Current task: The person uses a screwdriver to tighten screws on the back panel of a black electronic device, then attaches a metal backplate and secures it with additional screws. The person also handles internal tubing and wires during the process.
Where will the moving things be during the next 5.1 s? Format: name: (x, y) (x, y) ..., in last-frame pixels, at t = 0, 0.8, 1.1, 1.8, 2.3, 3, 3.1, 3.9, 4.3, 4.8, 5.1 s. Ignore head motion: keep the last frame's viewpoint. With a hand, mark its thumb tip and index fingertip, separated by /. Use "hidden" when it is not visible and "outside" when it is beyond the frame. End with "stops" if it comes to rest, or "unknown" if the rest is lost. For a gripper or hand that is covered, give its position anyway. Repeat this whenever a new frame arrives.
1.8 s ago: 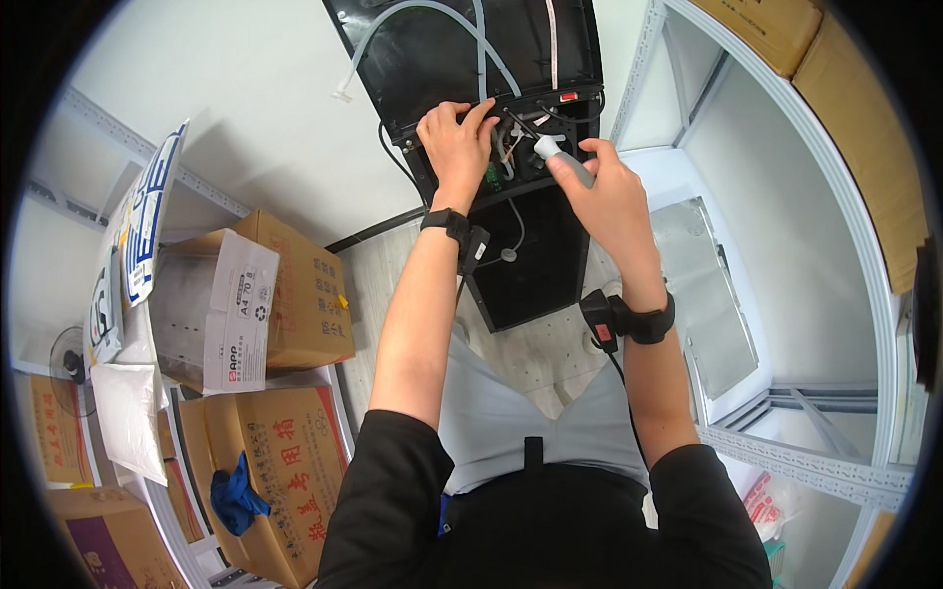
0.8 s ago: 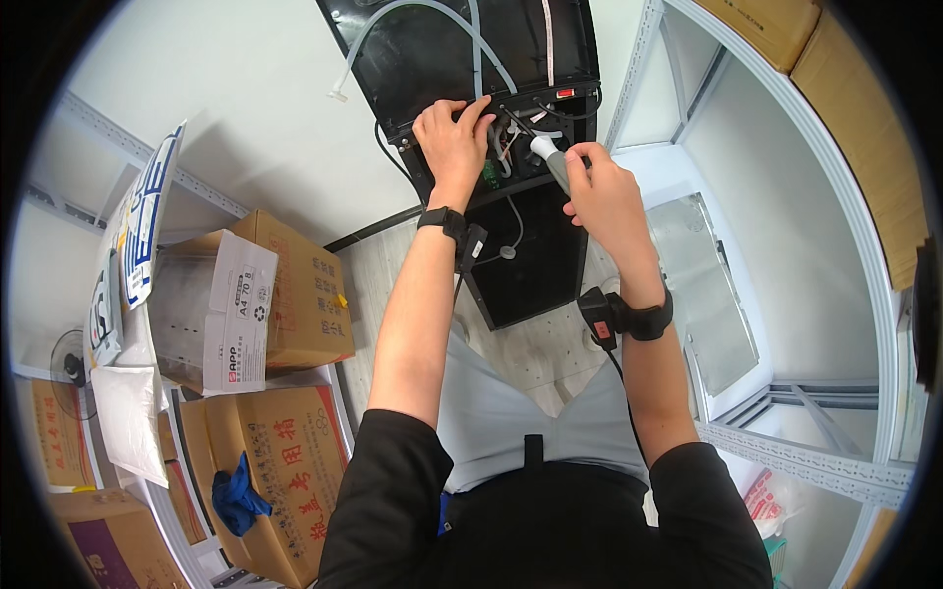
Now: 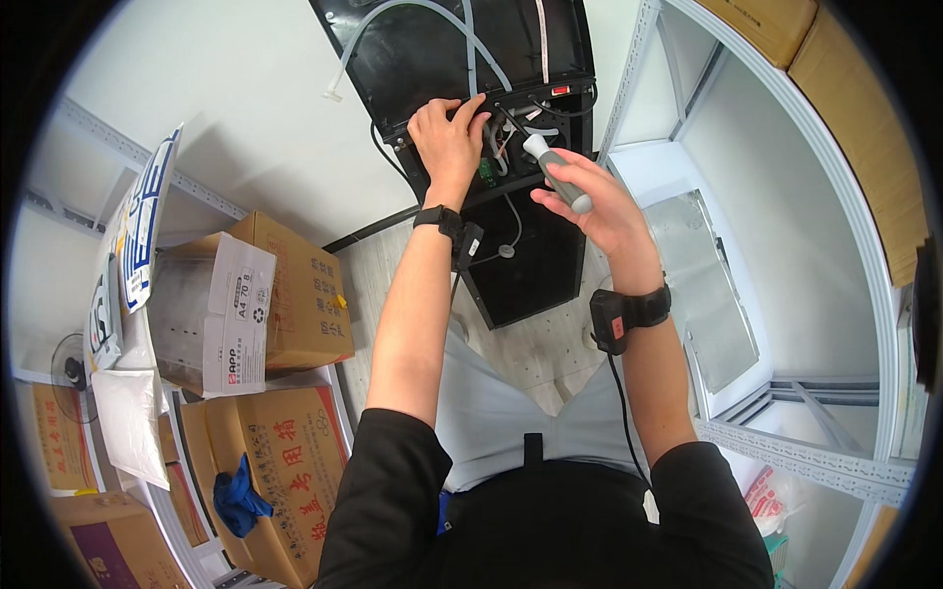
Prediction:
gray-handled screwdriver: (544, 155) (555, 157) (585, 175) (517, 113) (518, 109) (564, 210) (561, 209) (595, 258) (591, 348) (597, 335) (596, 334)
left hand: (486, 115)/(481, 98) (486, 116)/(482, 99) (485, 118)/(478, 101) (483, 120)/(482, 100) (482, 118)/(478, 100) (484, 110)/(479, 84) (484, 111)/(481, 85) (482, 106)/(472, 86) (463, 101)/(452, 82) (439, 93)/(422, 82) (453, 90)/(425, 72)
right hand: (559, 158)/(547, 154) (592, 168)/(558, 166) (562, 192)/(556, 172) (491, 114)/(501, 118) (501, 113)/(509, 121) (537, 209)/(540, 211) (535, 209)/(537, 211) (577, 250)/(578, 253) (578, 349)/(578, 353) (587, 336)/(587, 341) (590, 336)/(592, 339)

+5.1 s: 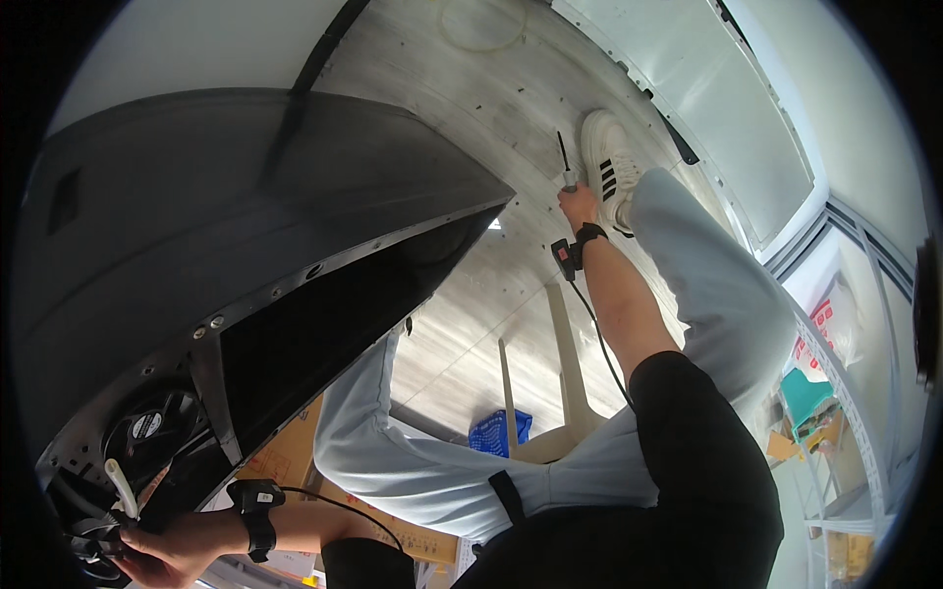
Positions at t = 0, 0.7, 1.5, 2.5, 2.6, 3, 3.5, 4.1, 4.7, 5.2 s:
gray-handled screwdriver: (570, 183) (580, 235) (560, 228) (645, 273) (643, 284) (620, 289) (604, 275) (592, 271) (586, 269) (577, 275)
left hand: (119, 537)/(110, 549) (114, 533)/(94, 513) (98, 470)/(94, 501) (254, 528)/(237, 557) (243, 523)/(227, 556) (212, 516)/(197, 548) (182, 494)/(163, 526) (154, 479)/(136, 507) (189, 492)/(170, 524) (236, 510)/(218, 542)
right hand: (563, 192)/(568, 191) (571, 244)/(577, 246) (546, 235)/(545, 243) (626, 259)/(614, 266) (622, 275)/(609, 280) (600, 282)/(589, 287) (580, 273)/(572, 278) (567, 272)/(561, 276) (561, 271)/(558, 274) (547, 289)/(539, 264)

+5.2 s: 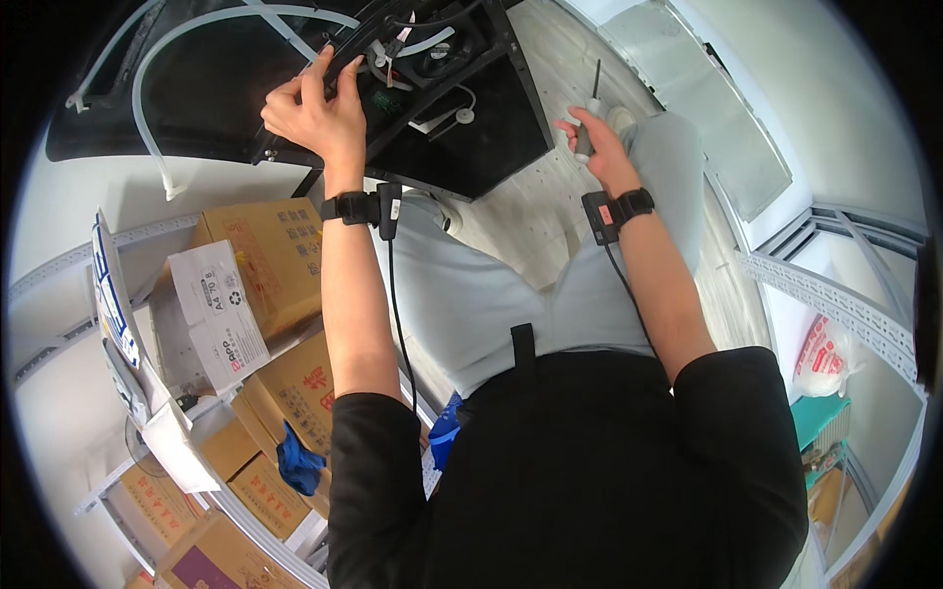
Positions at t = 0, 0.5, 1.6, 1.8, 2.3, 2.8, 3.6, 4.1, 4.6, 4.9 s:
gray-handled screwdriver: (591, 112) (542, 50) (530, 73) (533, 73) (535, 67) (541, 72) (576, 106) (585, 109) (589, 119) (594, 122)
left hand: (359, 59)/(332, 51) (332, 37)/(304, 31) (335, 54)/(304, 47) (345, 66)/(313, 57) (360, 69)/(329, 62) (370, 63)/(342, 54) (387, 82)/(365, 71) (388, 90)/(366, 77) (380, 97)/(368, 76) (369, 111)/(366, 87)
right hand: (573, 108)/(570, 110) (516, 52)/(523, 45) (502, 82)/(515, 81) (504, 81)/(518, 81) (508, 74)/(522, 78) (515, 79)/(531, 85) (555, 114)/(555, 103) (560, 117)/(561, 99) (569, 130)/(567, 111) (573, 126)/(572, 112)

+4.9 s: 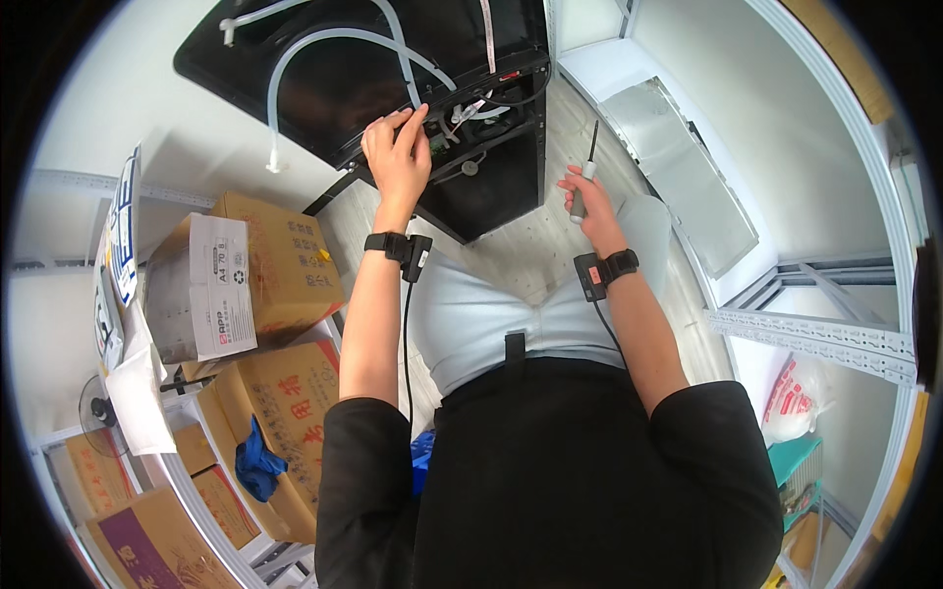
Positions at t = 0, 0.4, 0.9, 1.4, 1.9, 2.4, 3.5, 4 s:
gray-handled screwdriver: (586, 177) (590, 174) (696, 236) (621, 156) (601, 168) (582, 250) (556, 237) (560, 231)
left hand: (420, 128)/(426, 107) (418, 145)/(428, 124) (361, 284)/(368, 278) (438, 218)/(447, 218) (486, 229)/(497, 229) (500, 272)/(509, 265) (537, 227)/(540, 226) (539, 225)/(541, 223)
right hand: (570, 177)/(569, 168) (576, 174)/(575, 170) (687, 232)/(689, 249) (610, 156)/(610, 169) (591, 165)/(592, 176) (570, 248)/(567, 256) (566, 240)/(561, 238) (562, 243)/(562, 233)

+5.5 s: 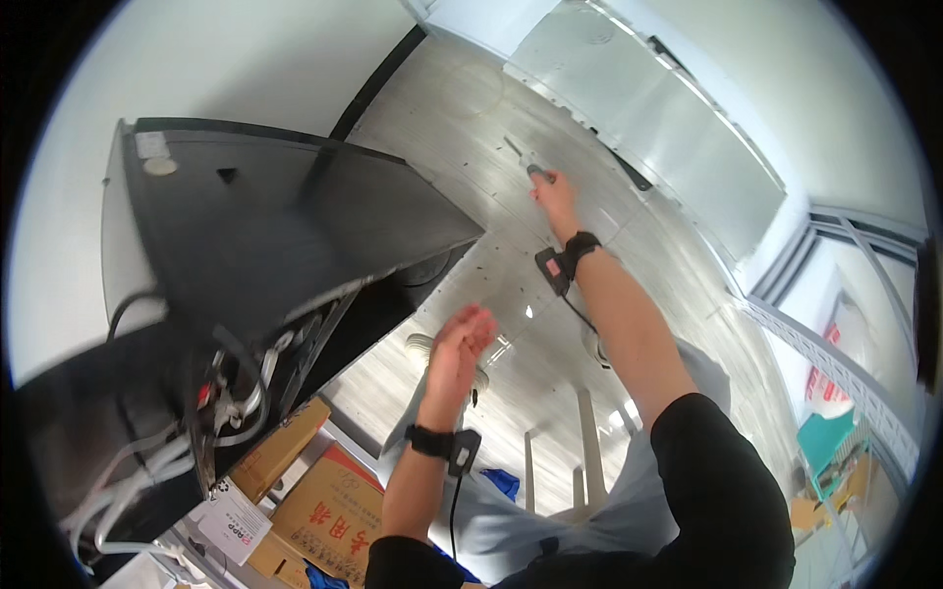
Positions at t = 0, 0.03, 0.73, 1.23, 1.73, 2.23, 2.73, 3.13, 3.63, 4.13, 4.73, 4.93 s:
gray-handled screwdriver: (530, 168) (532, 175) (532, 395) (530, 421) (522, 433) (514, 438) (500, 450) (489, 458) (438, 471) (369, 503) (355, 504) (352, 509)
small metal screw: hidden hidden (431, 390) (418, 416) (405, 426) (389, 410) (364, 438) (358, 445) (281, 440) (213, 456) stops
left hand: (469, 322)/(474, 306) (470, 320)/(475, 304) (469, 339)/(469, 314) (418, 379)/(440, 362) (397, 392)/(422, 363) (387, 400)/(405, 374) (369, 414)/(385, 392) (369, 414)/(382, 390) (379, 419)/(408, 370) (367, 407)/(400, 376) stops
right hand: (532, 169)/(542, 168) (533, 179)/(543, 178) (560, 418)/(559, 390) (559, 445)/(557, 417) (550, 460)/(548, 432) (542, 464)/(539, 436) (526, 478)/(530, 450) (515, 482)/(517, 460) (468, 502)/(466, 473) (416, 528)/(403, 514) (405, 528)/(390, 519) (394, 536)/(390, 515)

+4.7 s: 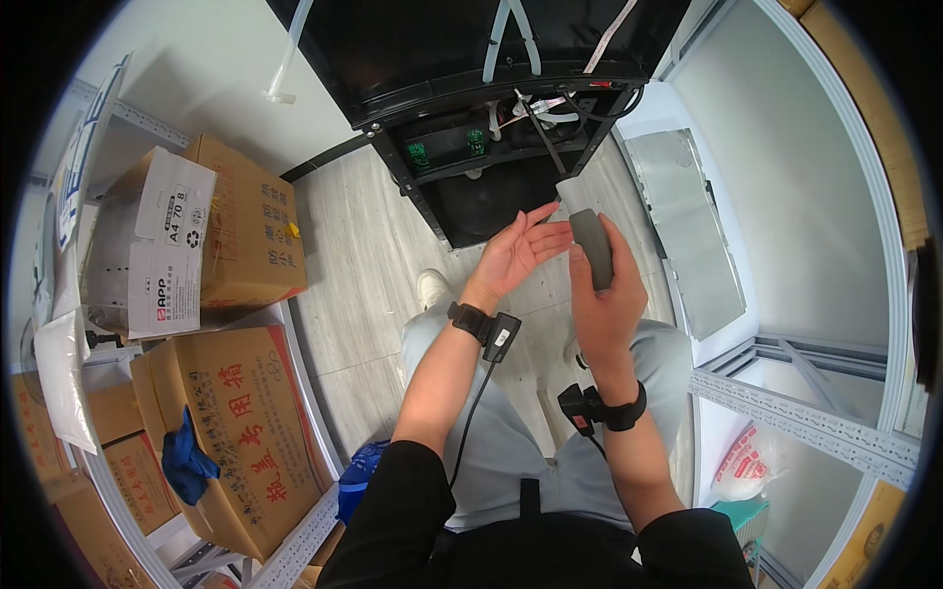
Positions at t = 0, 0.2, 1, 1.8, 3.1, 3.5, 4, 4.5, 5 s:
gray-handled screwdriver: (576, 202) (573, 202) (567, 195) (556, 197) (553, 197) (565, 196) (582, 199) (562, 198) (564, 197)
right hand: (579, 253)/(605, 217) (577, 248)/(595, 222) (610, 226)/(577, 223) (595, 231)/(563, 233) (588, 231)/(556, 231) (603, 234)/(571, 234) (615, 236)/(583, 241) (598, 226)/(567, 238) (604, 227)/(567, 223)

